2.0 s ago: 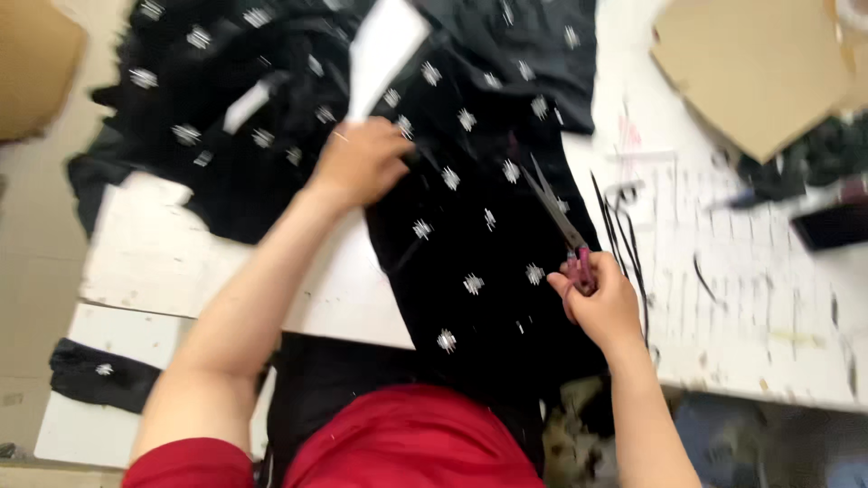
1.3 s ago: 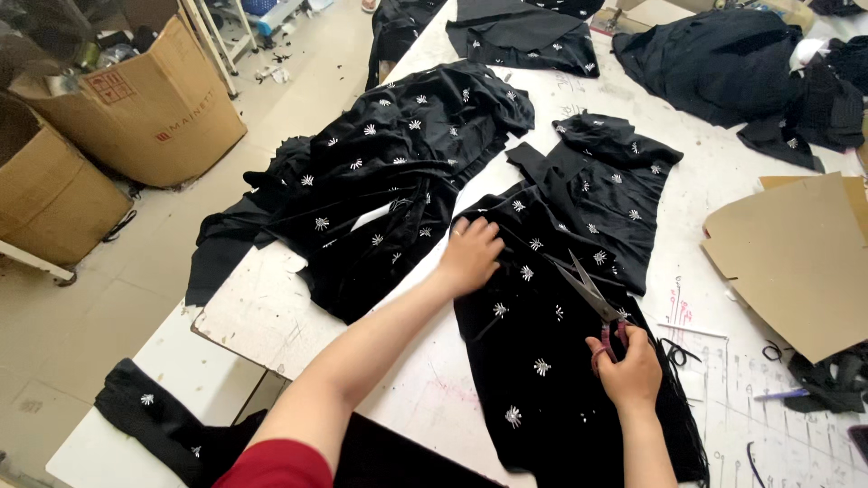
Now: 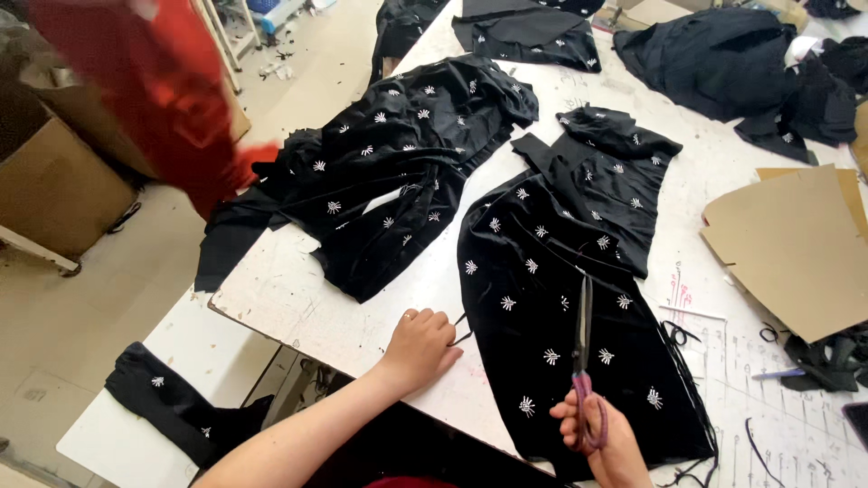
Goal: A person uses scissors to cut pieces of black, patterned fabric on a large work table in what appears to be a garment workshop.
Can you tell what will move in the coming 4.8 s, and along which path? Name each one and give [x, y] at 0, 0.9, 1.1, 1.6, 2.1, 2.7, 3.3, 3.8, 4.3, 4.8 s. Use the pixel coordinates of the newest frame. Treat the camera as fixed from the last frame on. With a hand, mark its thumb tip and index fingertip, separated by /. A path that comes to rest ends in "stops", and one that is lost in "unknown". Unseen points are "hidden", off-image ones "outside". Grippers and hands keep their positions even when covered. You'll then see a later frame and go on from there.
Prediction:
purple-handled scissors: [582, 369] [516, 433] [508, 409] [493, 377] [492, 373] [487, 339] [483, 311] [483, 303] [526, 353] [783, 474]
thin black fabric strip: [461, 329] [471, 341] [470, 343] [470, 338] [467, 332] [465, 318] [466, 313] [463, 308] [463, 374] hidden
left hand: [461, 349]/[444, 342] [460, 354]/[457, 355] [461, 354]/[459, 355] [460, 352]/[459, 353] [458, 352]/[457, 355] [458, 351]/[456, 355] [459, 352]/[457, 354] [459, 352]/[457, 355] [436, 383]/[426, 393] [487, 293]/[474, 271]
right hand: [589, 392]/[567, 396] [528, 461]/[520, 484] [514, 436]/[507, 458] [494, 402]/[494, 429] [497, 398]/[493, 428] [488, 360]/[485, 392] [484, 327]/[486, 362] [480, 309]/[485, 347] [516, 384]/[536, 399] outside

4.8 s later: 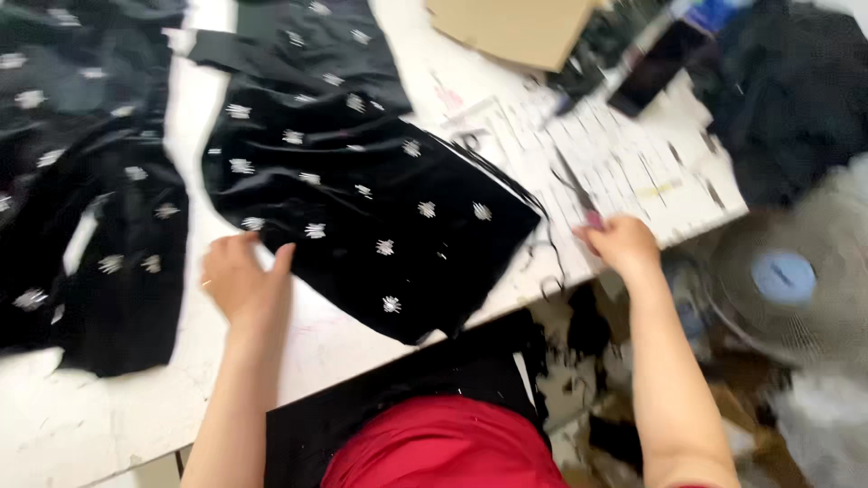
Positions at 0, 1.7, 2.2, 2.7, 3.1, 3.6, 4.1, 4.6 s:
black patterned fabric panel: [366, 210] hidden hidden outside stops
black patterned fabric panel: [319, 52] [319, 52] [319, 52] [319, 52] [319, 52] [320, 46] [318, 102] [335, 158]

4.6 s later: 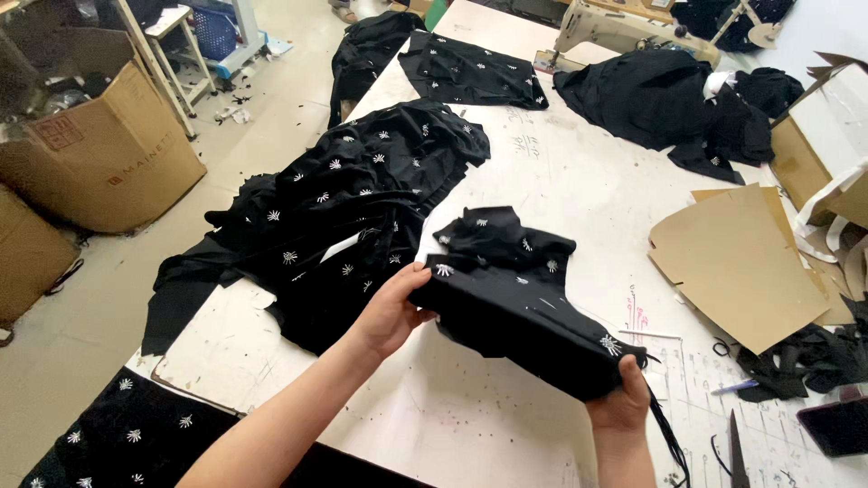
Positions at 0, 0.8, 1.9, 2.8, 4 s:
purple-handled scissors: [738, 464] [738, 464] [738, 464] [738, 464] [715, 451]
black patterned fabric panel: [522, 305] [559, 264] [505, 331] [514, 323] [506, 328]
bunch of black fabric trimmings: [667, 434] [667, 434] [667, 434] [661, 391] [675, 423]
left hand: [431, 273]/[435, 273] [473, 237]/[447, 239] [437, 285]/[431, 282] [491, 382]/[509, 342] outside/[528, 458]
right hand: [624, 352]/[593, 320] [668, 283]/[665, 268] [529, 386]/[557, 356] [654, 397]/[660, 392] [672, 487]/[686, 484]

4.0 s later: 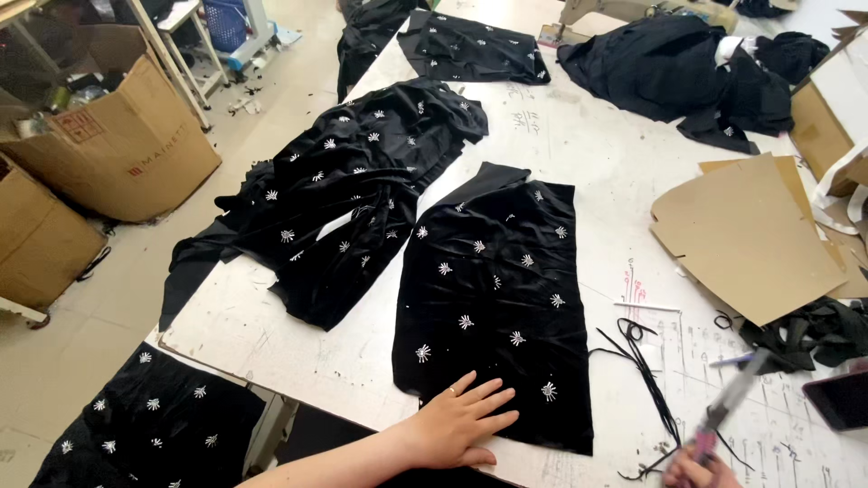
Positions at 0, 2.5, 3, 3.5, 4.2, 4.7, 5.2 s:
purple-handled scissors: [715, 418] hidden hidden outside outside outside outside
left hand: [496, 462]/[515, 415] [527, 436]/[554, 418] [538, 445]/[537, 441] [539, 438]/[537, 441] [568, 449]/[582, 448] [571, 451]/[585, 452] [571, 450]/[588, 452]

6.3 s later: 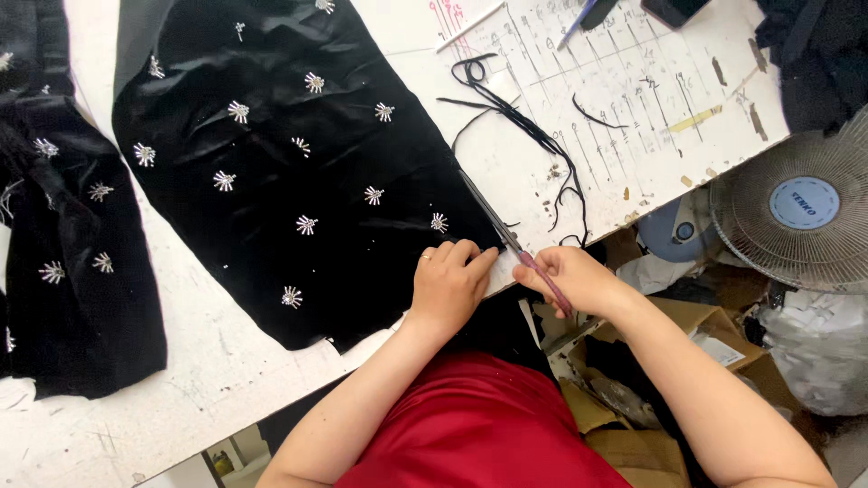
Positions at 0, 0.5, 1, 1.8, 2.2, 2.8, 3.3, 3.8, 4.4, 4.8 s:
purple-handled scissors: [514, 245] [496, 220] [479, 198] [468, 177] [453, 163] [443, 150] [503, 150] [583, 206] [610, 244] [513, 274]
black patterned fabric panel: [298, 163] [289, 154] [291, 153] [290, 157] [292, 158] [292, 158] [297, 157] [309, 151] [314, 157] [331, 176]
bunch of black fabric trimmings: [529, 129] [529, 129] [529, 129] [529, 129] [529, 129] [529, 129] [529, 129] [571, 146] [631, 202] [621, 202]
left hand: [485, 262]/[496, 252] [485, 263]/[494, 255] [484, 264]/[492, 257] [482, 268]/[491, 260] [482, 267]/[491, 259] [482, 270]/[491, 263] [483, 268]/[494, 254] [379, 233]/[368, 187] [348, 186]/[328, 132] [363, 254]/[359, 234]
right hand: [507, 270]/[536, 291] [487, 246]/[519, 270] [467, 218]/[502, 247] [455, 193]/[492, 223] [438, 177]/[476, 207] [424, 160]/[468, 195] [498, 174]/[514, 213] [581, 226]/[591, 260] [595, 278]/[585, 297] [537, 301]/[528, 314]

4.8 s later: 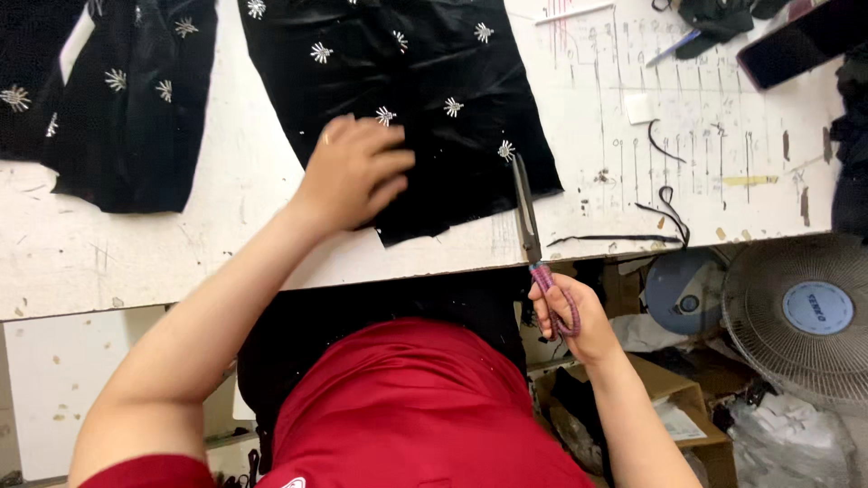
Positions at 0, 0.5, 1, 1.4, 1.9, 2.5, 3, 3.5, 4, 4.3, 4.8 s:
purple-handled scissors: [533, 252] [466, 325] [434, 313] [436, 311] [429, 277] [422, 271] [400, 284] [380, 289] [360, 268] [343, 241] [319, 217]
black patterned fabric panel: [407, 88] [408, 125] [405, 122] [398, 112] stops
thin black fabric strip: hidden hidden hidden hidden hidden hidden [326, 231] [317, 228] [309, 220] [304, 217] [296, 213]
left hand: [404, 178]/[408, 158] [367, 255]/[369, 251] [379, 247]/[379, 247] [374, 254]/[369, 260] [328, 237]/[331, 232] [332, 230]/[333, 230] [328, 238]/[329, 240] [313, 247]/[313, 251] [309, 252]/[308, 256] [305, 256]/[305, 261] [300, 256]/[299, 262]
right hand: [547, 284]/[532, 296] [488, 351]/[483, 370] [439, 344]/[446, 360] [441, 346]/[457, 356] [444, 297]/[457, 312] [432, 309]/[457, 309] [406, 310]/[424, 325] [386, 303]/[395, 329] [365, 282]/[373, 312] [347, 253]/[358, 290] [319, 223]/[336, 268]

